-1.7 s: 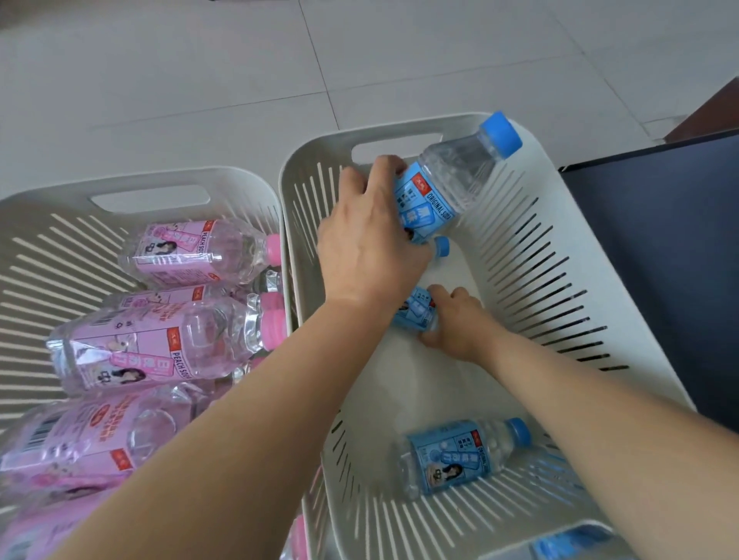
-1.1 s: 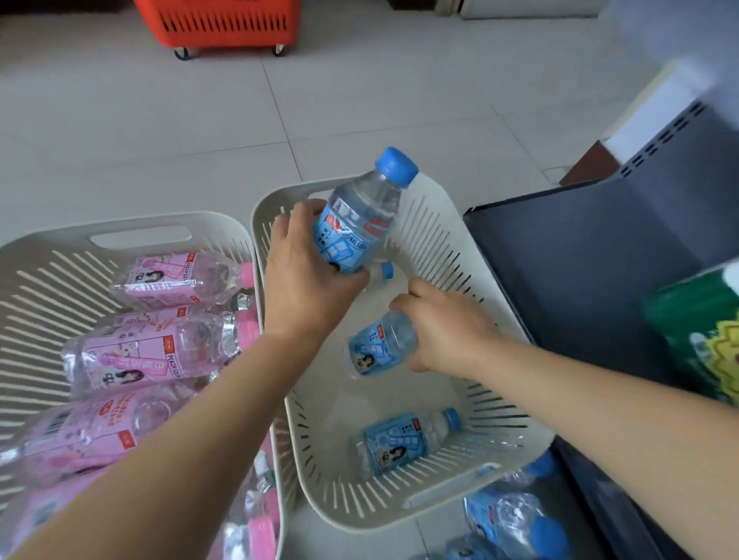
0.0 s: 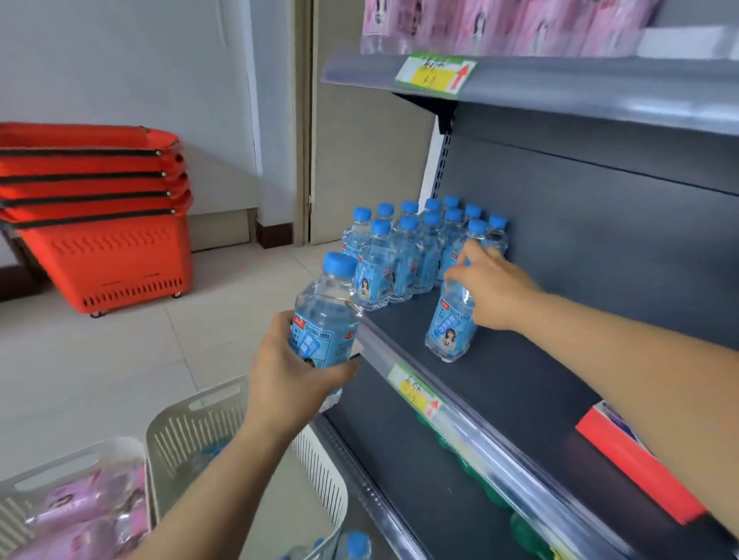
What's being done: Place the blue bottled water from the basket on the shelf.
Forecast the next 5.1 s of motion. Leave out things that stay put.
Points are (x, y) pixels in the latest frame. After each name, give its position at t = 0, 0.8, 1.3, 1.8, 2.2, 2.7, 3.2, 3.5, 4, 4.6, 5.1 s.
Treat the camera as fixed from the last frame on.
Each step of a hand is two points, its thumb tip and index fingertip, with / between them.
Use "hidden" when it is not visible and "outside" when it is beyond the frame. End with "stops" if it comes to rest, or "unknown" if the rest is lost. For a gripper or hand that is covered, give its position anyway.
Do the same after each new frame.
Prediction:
blue-label water bottle: (324, 326) (336, 352) (329, 345) (338, 331) (380, 303) (430, 271) (427, 276) stops
blue-label water bottle: (456, 306) (457, 288) (453, 268) stops
blue-label water bottle: outside outside outside outside outside outside outside outside outside (241, 476) (219, 459)
blue-label water bottle: (210, 455) (210, 455) (210, 455) (210, 455) (210, 455) (210, 455) (210, 455) (210, 455) (210, 455) (215, 449) (239, 473)
left hand: (363, 369)/(321, 326) (373, 377)/(339, 351) (362, 370)/(329, 344) (368, 362)/(337, 336) (390, 359)/(350, 307) (360, 356)/(333, 323) (289, 396)/(271, 370) (250, 486)/(244, 461) outside/(285, 558) (228, 498)/(217, 484) (228, 475)/(204, 451)
right hand: (479, 303)/(448, 274) (442, 317)/(466, 303) (434, 293)/(469, 286) (353, 319)/(362, 319) (365, 322)/(372, 307) (409, 286)/(435, 276) (322, 339)/(334, 317) (269, 480)/(264, 452) (261, 482)/(259, 459) (254, 445)/(251, 431) (265, 490)/(274, 471)

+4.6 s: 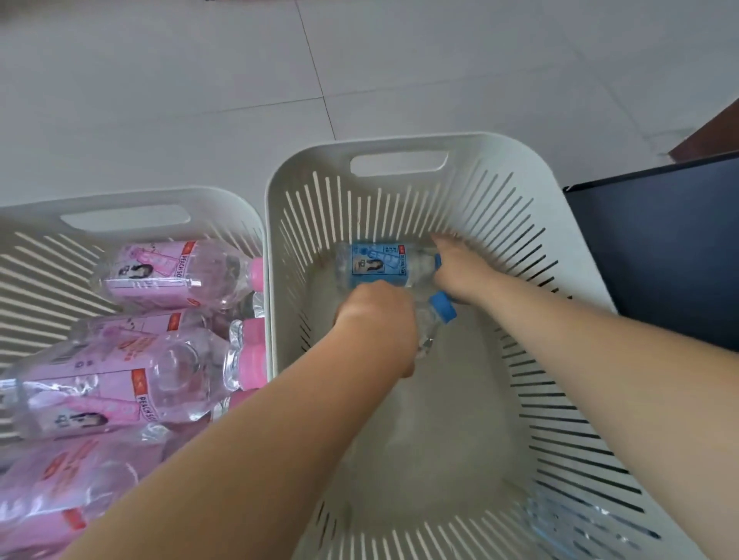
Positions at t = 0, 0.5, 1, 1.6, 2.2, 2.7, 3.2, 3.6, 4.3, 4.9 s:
blue-label water bottle: (420, 323) (393, 288) (376, 257) (398, 216) hidden hidden hidden hidden hidden hidden
blue-label water bottle: (385, 263) (420, 318) (437, 351) (527, 395) hidden hidden hidden hidden hidden hidden
left hand: (397, 350)/(386, 328) (412, 326)/(369, 265) (415, 283)/(347, 230) (478, 244)/(356, 159) unknown
right hand: (433, 272)/(425, 246) (438, 343)/(449, 316) (439, 331)/(439, 306) (522, 375)/(530, 311) unknown

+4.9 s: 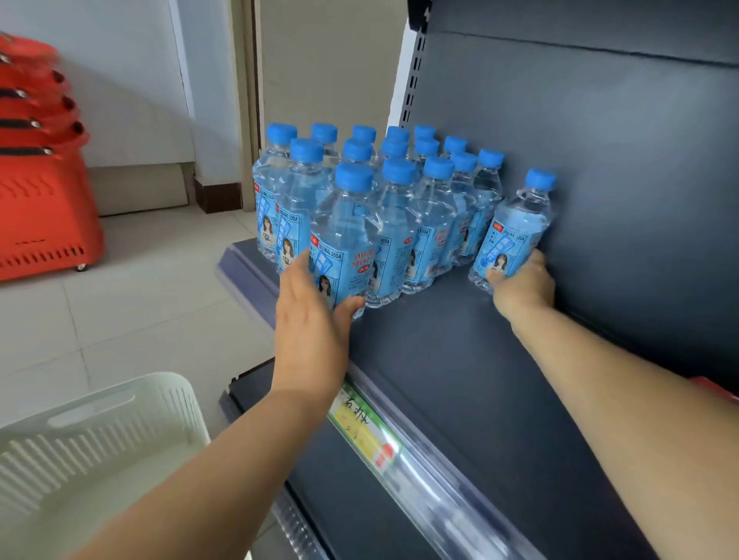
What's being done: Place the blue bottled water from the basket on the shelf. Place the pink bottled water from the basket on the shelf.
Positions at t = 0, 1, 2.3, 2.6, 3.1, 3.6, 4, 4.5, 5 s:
left hand: (356, 296)/(309, 247) (302, 351)/(246, 279) outside outside outside outside unknown
right hand: (491, 269)/(518, 258) (424, 284)/(455, 245) outside outside outside outside unknown

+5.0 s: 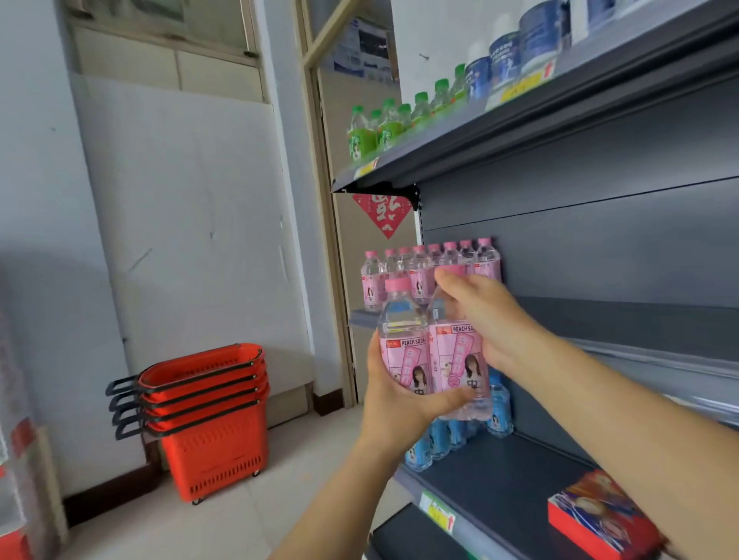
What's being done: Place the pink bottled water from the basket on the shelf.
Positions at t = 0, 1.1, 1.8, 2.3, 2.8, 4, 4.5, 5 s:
pink-label water bottle: (404, 344) (403, 282) (407, 278) stops
pink-label water bottle: (457, 346) (449, 284) (448, 280) (439, 283) (399, 282) (390, 283) stops
left hand: (471, 398)/(412, 328) (417, 293)/(393, 281) (417, 297)/(395, 286) (401, 286)/(387, 281) (399, 306)/(382, 289) (341, 373)/(335, 368) outside outside
right hand: (430, 265)/(425, 280) (427, 282)/(450, 264) (432, 293)/(447, 279) (424, 300)/(436, 286) (379, 297)/(407, 284) (351, 346)/(351, 331) (295, 533)/(297, 515) outside

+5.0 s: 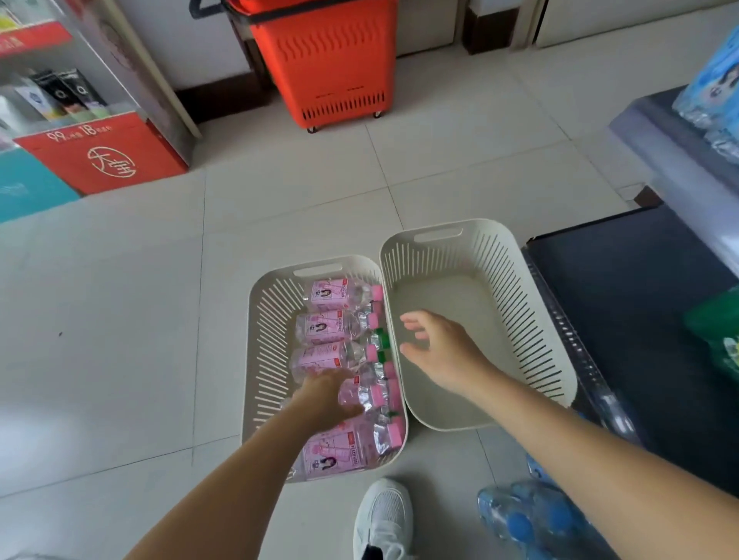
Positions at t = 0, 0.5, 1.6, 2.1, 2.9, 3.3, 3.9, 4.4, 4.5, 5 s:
pink-label water bottle: (352, 400) (321, 378) (290, 343) hidden hidden hidden hidden hidden hidden hidden
pink-label water bottle: (346, 447) (341, 446) (416, 363) (650, 320) hidden hidden hidden hidden hidden hidden
left hand: (366, 408)/(355, 373) (346, 389)/(327, 363) (330, 306)/(314, 287) (417, 201)/(353, 162) unknown
right hand: (401, 340)/(399, 311) (387, 414)/(373, 405) (446, 350)/(452, 332) outside unknown

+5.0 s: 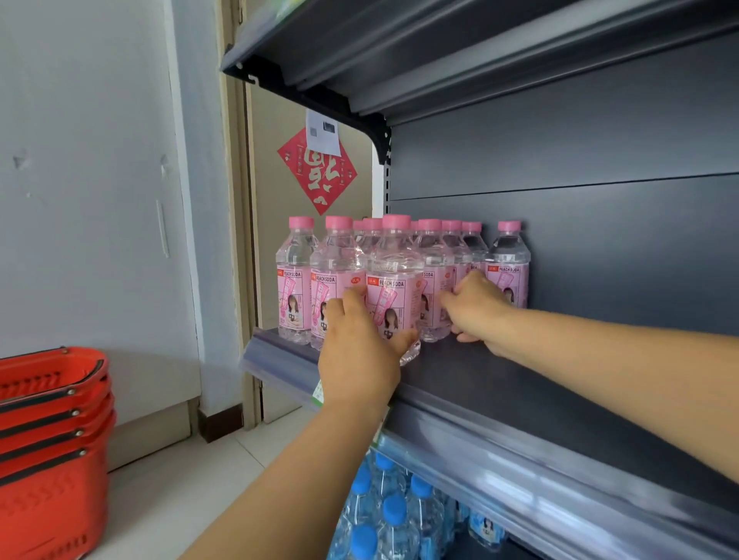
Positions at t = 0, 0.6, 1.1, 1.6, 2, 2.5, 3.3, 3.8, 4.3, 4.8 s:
pink-label water bottle: (395, 289) (406, 287) (409, 288) (375, 379) hidden hidden hidden hidden hidden hidden
left hand: (416, 325)/(363, 279) (415, 339)/(375, 286) (368, 307)/(373, 297) outside outside outside outside outside outside unknown
right hand: (435, 292)/(457, 283) (388, 316)/(426, 297) (396, 317)/(440, 288) outside/(222, 529) outside outside outside outside outside outside

